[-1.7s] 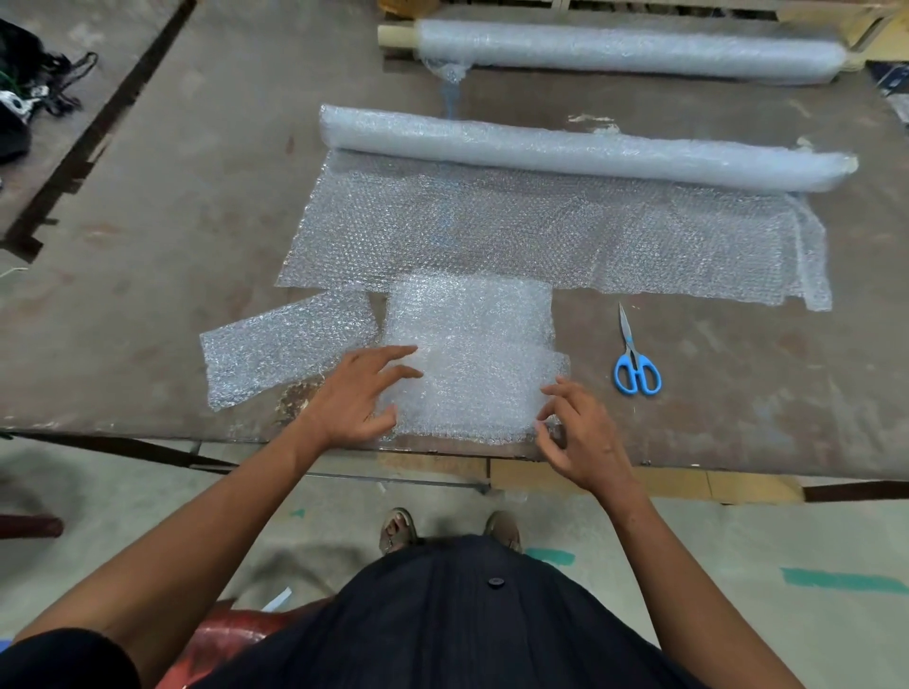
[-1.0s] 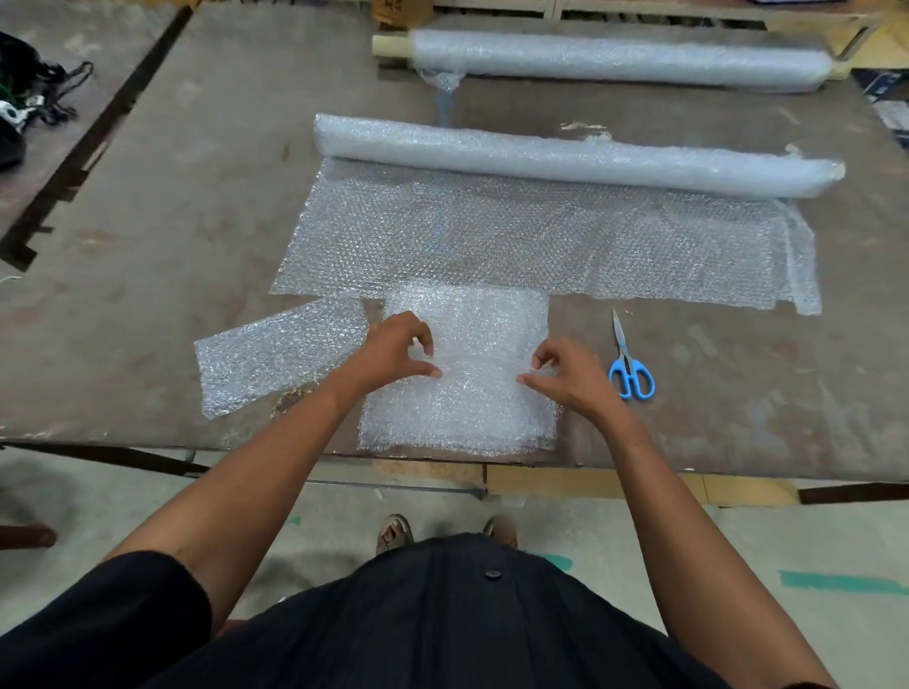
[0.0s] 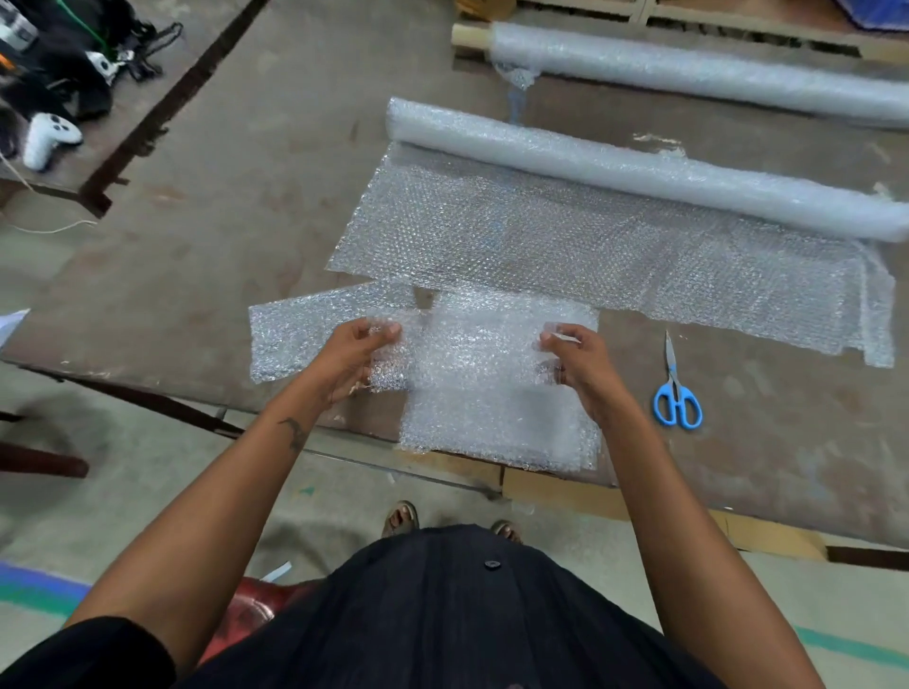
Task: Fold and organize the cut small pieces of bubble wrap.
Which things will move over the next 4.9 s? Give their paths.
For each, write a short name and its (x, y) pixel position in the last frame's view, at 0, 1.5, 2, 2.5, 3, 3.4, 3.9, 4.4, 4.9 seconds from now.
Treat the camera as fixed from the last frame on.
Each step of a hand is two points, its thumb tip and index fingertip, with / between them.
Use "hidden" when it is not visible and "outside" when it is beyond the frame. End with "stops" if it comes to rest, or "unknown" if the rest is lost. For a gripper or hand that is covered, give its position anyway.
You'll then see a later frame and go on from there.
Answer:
small bubble wrap sheet: (462, 352) (331, 328) stops
small bubble wrap sheet: (500, 405) (500, 405) (500, 405) (500, 405) (512, 382) (520, 382) (520, 385) (515, 388) (503, 417)
left hand: (393, 326)/(391, 337) (309, 320)/(279, 279) (462, 329)/(453, 283) (497, 323)/(492, 293) (500, 321)/(495, 304) (525, 328)/(539, 285) (553, 339)/(556, 311) (477, 355)/(481, 343) (442, 403)/(440, 398)
right hand: (540, 334)/(544, 329) (354, 317)/(375, 282) (524, 330)/(543, 314) (577, 330)/(597, 317) (575, 326)/(580, 319) (578, 325)/(583, 321) (582, 324)/(580, 309) (589, 379)/(583, 376) (572, 418)/(568, 418)

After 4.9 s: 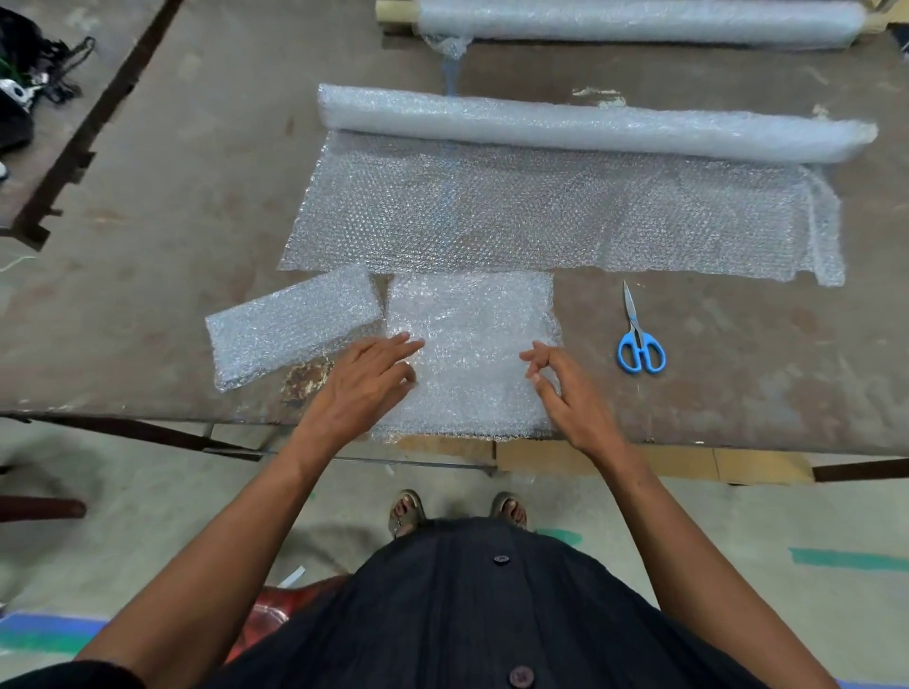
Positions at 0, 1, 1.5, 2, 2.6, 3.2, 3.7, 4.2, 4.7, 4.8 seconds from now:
small bubble wrap sheet: (469, 386) (467, 392) (467, 397) (464, 398) (436, 349) (320, 322) (289, 322) stops
left hand: (409, 382)/(406, 378) (464, 382)/(463, 334) (446, 392)/(428, 348) (437, 378)/(418, 360) (369, 332)/(381, 343) (243, 315)/(240, 329) (231, 312)/(188, 292) (266, 337)/(235, 297) (325, 302)/(301, 264) (365, 307)/(352, 271)
right hand: (536, 377)/(532, 378) (474, 380)/(477, 345) (491, 368)/(503, 359) (498, 381)/(499, 345) (481, 307)/(478, 301) (380, 282)/(397, 271) (330, 277)/(344, 251) (293, 314)/(296, 273) (403, 297)/(414, 269) (427, 308)/(437, 281)

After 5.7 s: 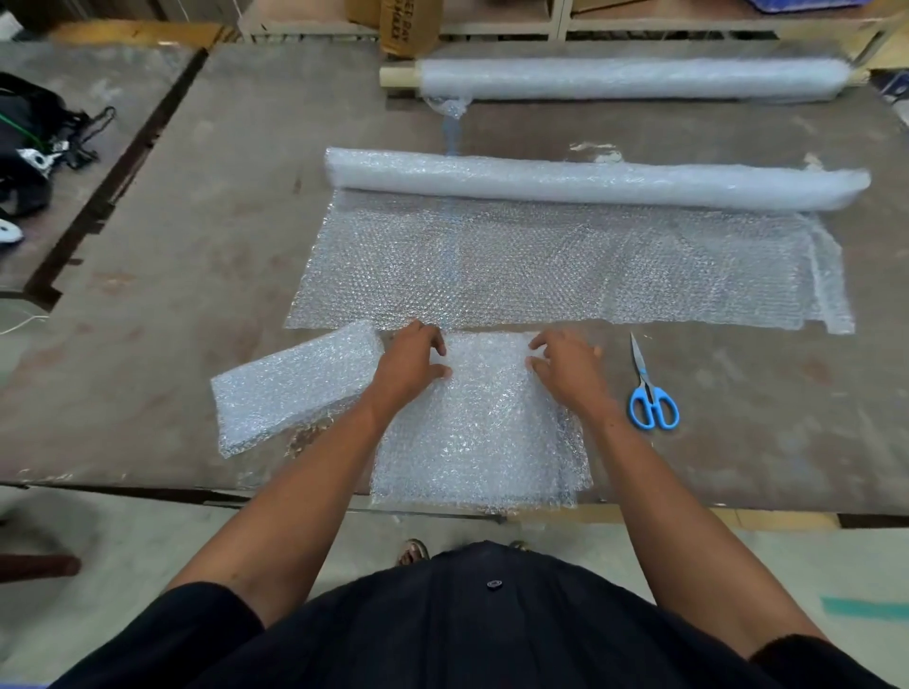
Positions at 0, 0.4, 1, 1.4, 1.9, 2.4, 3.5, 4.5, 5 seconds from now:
small bubble wrap sheet: (480, 419) (479, 417) (478, 427) (483, 451) (482, 475) (481, 470) (480, 466) (311, 381) (277, 378)
left hand: (448, 375)/(440, 356) (451, 362)/(449, 354) (417, 416)/(424, 401) unknown
right hand: (527, 359)/(532, 351) (520, 370)/(520, 333) (535, 423)/(526, 408) (563, 465)/(543, 448) (550, 500)/(547, 467) (555, 421)/(571, 450) (563, 431)/(581, 429) (395, 351)/(396, 344) (317, 355)/(325, 325)

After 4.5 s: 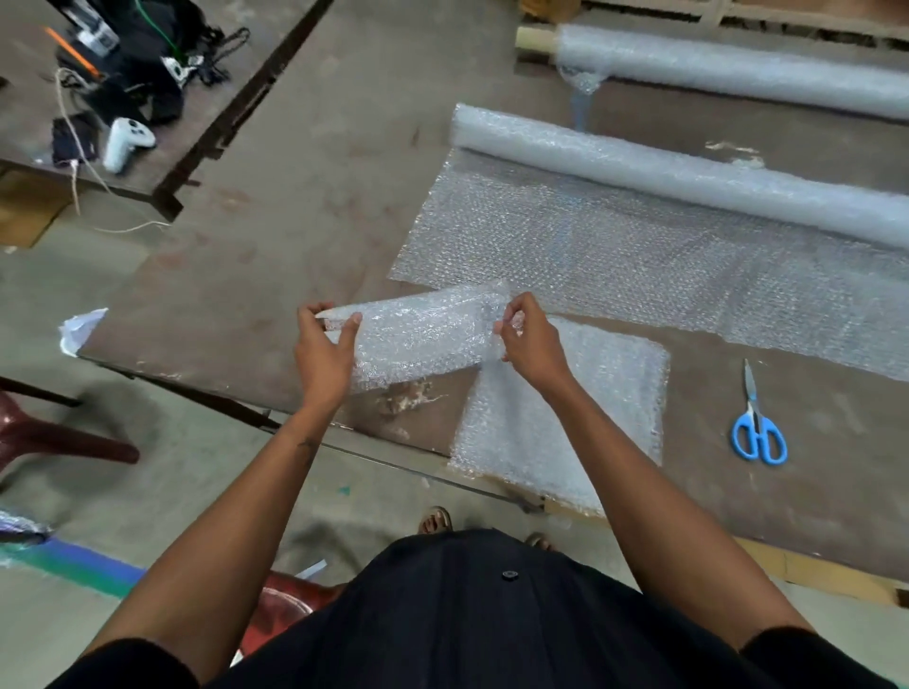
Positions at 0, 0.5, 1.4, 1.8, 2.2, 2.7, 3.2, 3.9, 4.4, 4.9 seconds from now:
small bubble wrap sheet: (422, 335) (387, 326) (396, 332) stops
small bubble wrap sheet: (565, 412) (565, 412) (565, 412) (565, 412) (565, 412) (574, 408) (576, 404) (569, 440) stops
left hand: (356, 315)/(332, 310) (352, 308)/(328, 279) (401, 332)/(388, 293) (524, 350)/(520, 321) (545, 333)/(524, 326) (558, 319)/(546, 315) (564, 332)/(550, 332) (516, 437)/(514, 425) (574, 441)/(579, 390) (541, 413)/(528, 373)
right hand: (505, 322)/(508, 316) (425, 311)/(436, 283) (479, 316)/(493, 282) (588, 387)/(613, 359) (602, 396)/(619, 364) (614, 390)/(638, 351) (614, 362)/(611, 339) (661, 475)/(613, 428) (584, 455)/(590, 410) (639, 439)/(652, 408)

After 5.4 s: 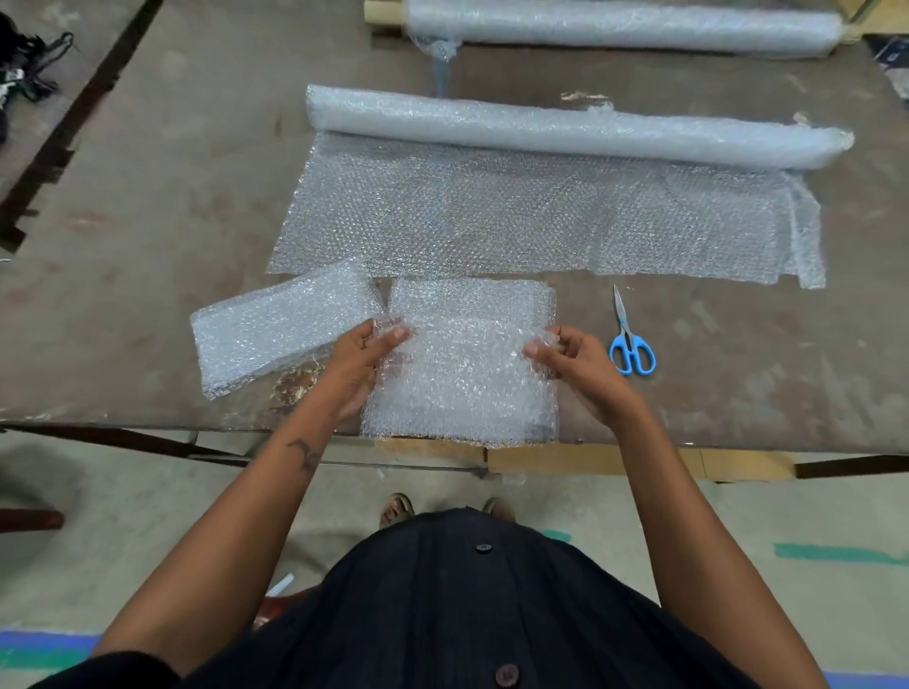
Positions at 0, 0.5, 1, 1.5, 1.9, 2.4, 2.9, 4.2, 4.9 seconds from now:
small bubble wrap sheet: (466, 362) (372, 321) (283, 321) stops
left hand: (406, 337)/(402, 329) (286, 309)/(287, 317) (195, 304)/(179, 308) (265, 317)/(247, 286) (289, 307)/(264, 270) (415, 299)/(416, 276) (427, 302)/(422, 281) (524, 292)/(518, 307) (525, 320)/(509, 309)
right hand: (528, 351)/(530, 347) (428, 282)/(441, 276) (342, 263)/(359, 257) (296, 299)/(303, 265) (380, 287)/(386, 259) (476, 322)/(486, 299) (530, 301)/(536, 283) (532, 311)/(531, 304) (528, 326)/(532, 318)

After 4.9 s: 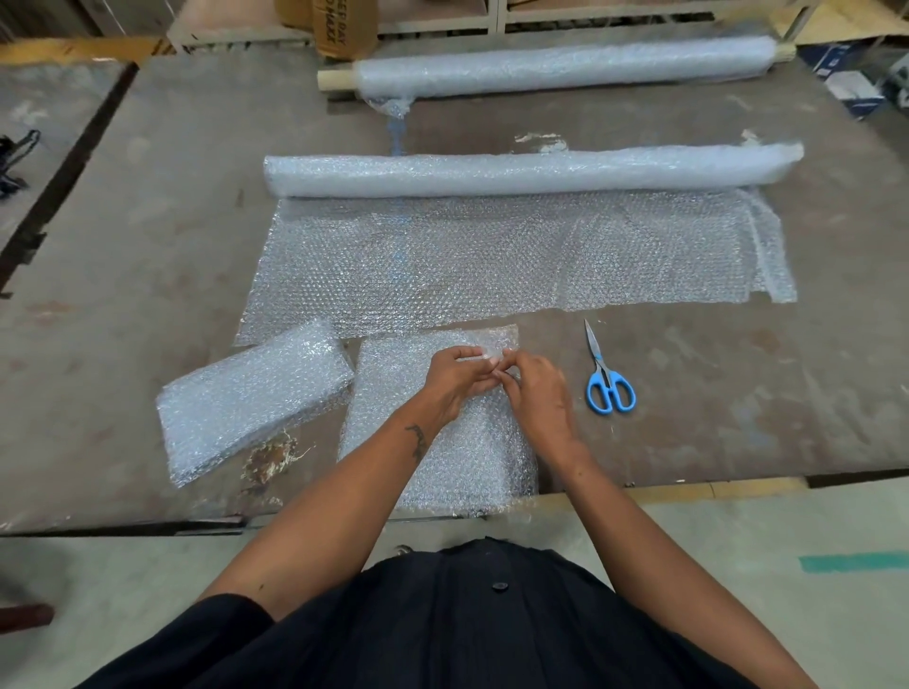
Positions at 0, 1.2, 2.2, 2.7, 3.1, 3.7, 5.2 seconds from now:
small bubble wrap sheet: (443, 419) (442, 423) (436, 431) (431, 446) (437, 442) (441, 468) (436, 481)
left hand: (496, 370)/(481, 358) (471, 393)/(476, 352) (429, 376)/(436, 313) (405, 359)/(402, 357) (403, 375)/(406, 359) (374, 481)/(379, 473) (405, 456)/(389, 438)
right hand: (499, 375)/(503, 367) (510, 359)/(507, 350) (492, 377)/(485, 373) (520, 401)/(507, 390) (522, 396)/(517, 389) (548, 476)/(533, 480) (502, 435)/(515, 429)

